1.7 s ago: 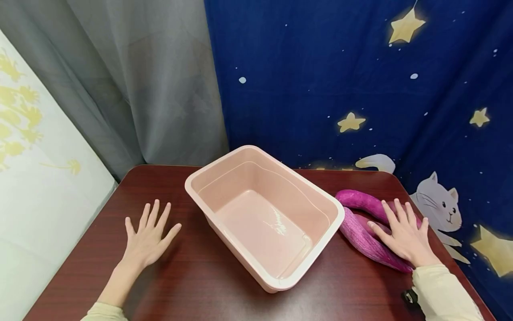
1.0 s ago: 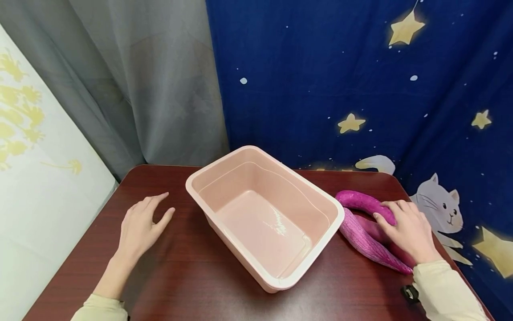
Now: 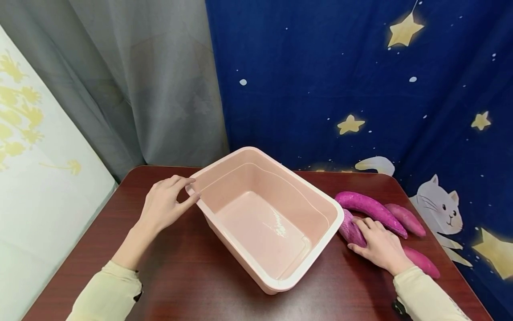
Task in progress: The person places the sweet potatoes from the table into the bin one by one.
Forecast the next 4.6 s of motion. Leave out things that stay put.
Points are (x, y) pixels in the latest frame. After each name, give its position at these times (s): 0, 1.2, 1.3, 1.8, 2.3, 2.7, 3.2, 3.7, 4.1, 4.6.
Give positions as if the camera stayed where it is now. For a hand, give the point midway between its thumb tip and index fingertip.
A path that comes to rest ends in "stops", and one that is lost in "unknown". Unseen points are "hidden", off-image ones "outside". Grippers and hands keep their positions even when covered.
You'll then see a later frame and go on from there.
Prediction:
long striped light-purple sweet potato: (358, 237) (356, 239) (356, 239) (355, 239) (365, 238) (372, 233) (380, 227) (390, 218) (395, 206) (390, 189)
right hand: (348, 234) (348, 236) (348, 236) (350, 236) (358, 236) (365, 231) (377, 225) (386, 214) (389, 204) (384, 185)

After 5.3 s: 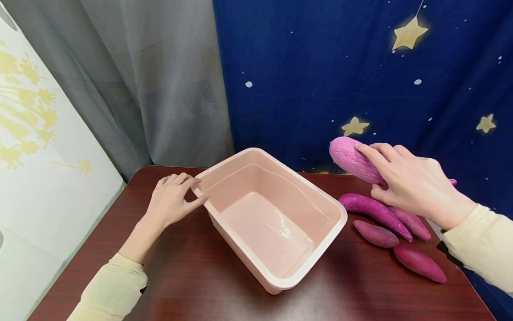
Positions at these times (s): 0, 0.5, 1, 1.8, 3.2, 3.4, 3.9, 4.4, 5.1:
long striped light-purple sweet potato: (366, 167) (342, 157) (314, 156) (277, 160) (247, 181) (247, 183) (246, 189) (246, 197) (244, 209)
right hand: (362, 163) (337, 154) (308, 154) (271, 159) (241, 181) (240, 183) (239, 191) (239, 199) (237, 211)

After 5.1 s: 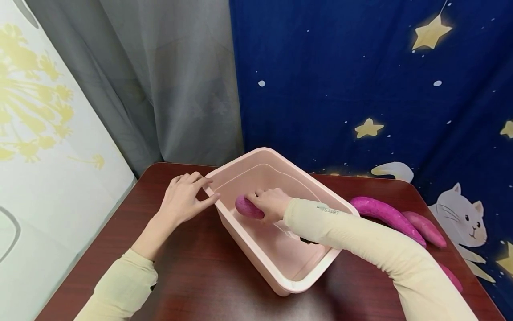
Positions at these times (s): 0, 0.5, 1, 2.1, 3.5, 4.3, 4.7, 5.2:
long striped light-purple sweet potato: (255, 210) (255, 217) (258, 221) (272, 230) stops
right hand: (248, 212) (249, 218) (253, 221) (255, 213) (261, 204) (283, 199) (296, 195) (319, 192)

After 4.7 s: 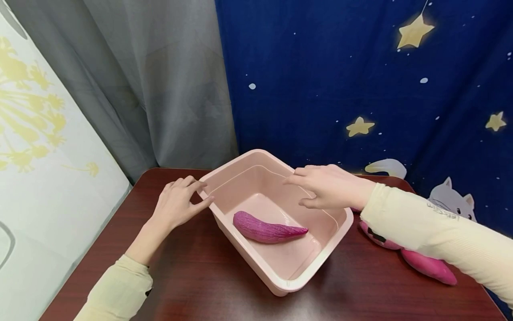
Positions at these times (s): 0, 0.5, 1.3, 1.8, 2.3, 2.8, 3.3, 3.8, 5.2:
small dark-magenta sweet potato: (378, 240) (378, 240) (378, 240) (378, 240) (378, 240) (378, 240) (378, 240) (378, 240) (370, 231)
right hand: (287, 194) (309, 191) (349, 191) (360, 196) (367, 204) (371, 216) (365, 224) (364, 233) (368, 236)

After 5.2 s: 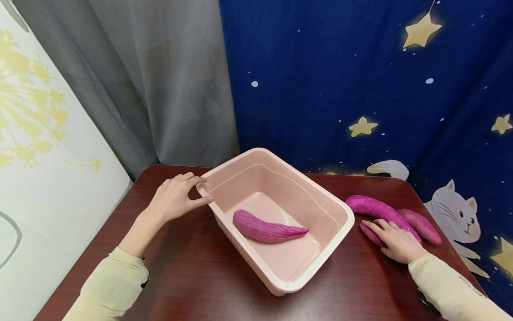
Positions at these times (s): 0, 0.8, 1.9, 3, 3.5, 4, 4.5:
small dark-magenta sweet potato: (374, 235) (377, 234) (379, 232) (389, 227) (389, 221) (383, 210) (365, 196)
right hand: (369, 237) (371, 234) (377, 233) (386, 228) (380, 216) (373, 205) (358, 192)

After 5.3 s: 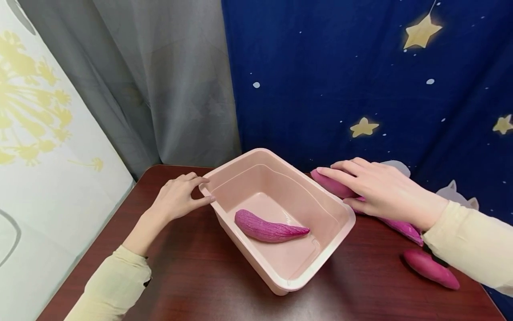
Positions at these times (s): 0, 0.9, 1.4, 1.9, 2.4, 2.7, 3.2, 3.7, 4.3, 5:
small dark-magenta sweet potato: (336, 185) (302, 182) (288, 179) (278, 179) (268, 182) (262, 186) (258, 193) (257, 201) (262, 208) (265, 213)
right hand: (327, 186) (292, 183) (279, 181) (268, 181) (258, 183) (253, 188) (251, 195) (250, 203) (254, 211) (258, 215)

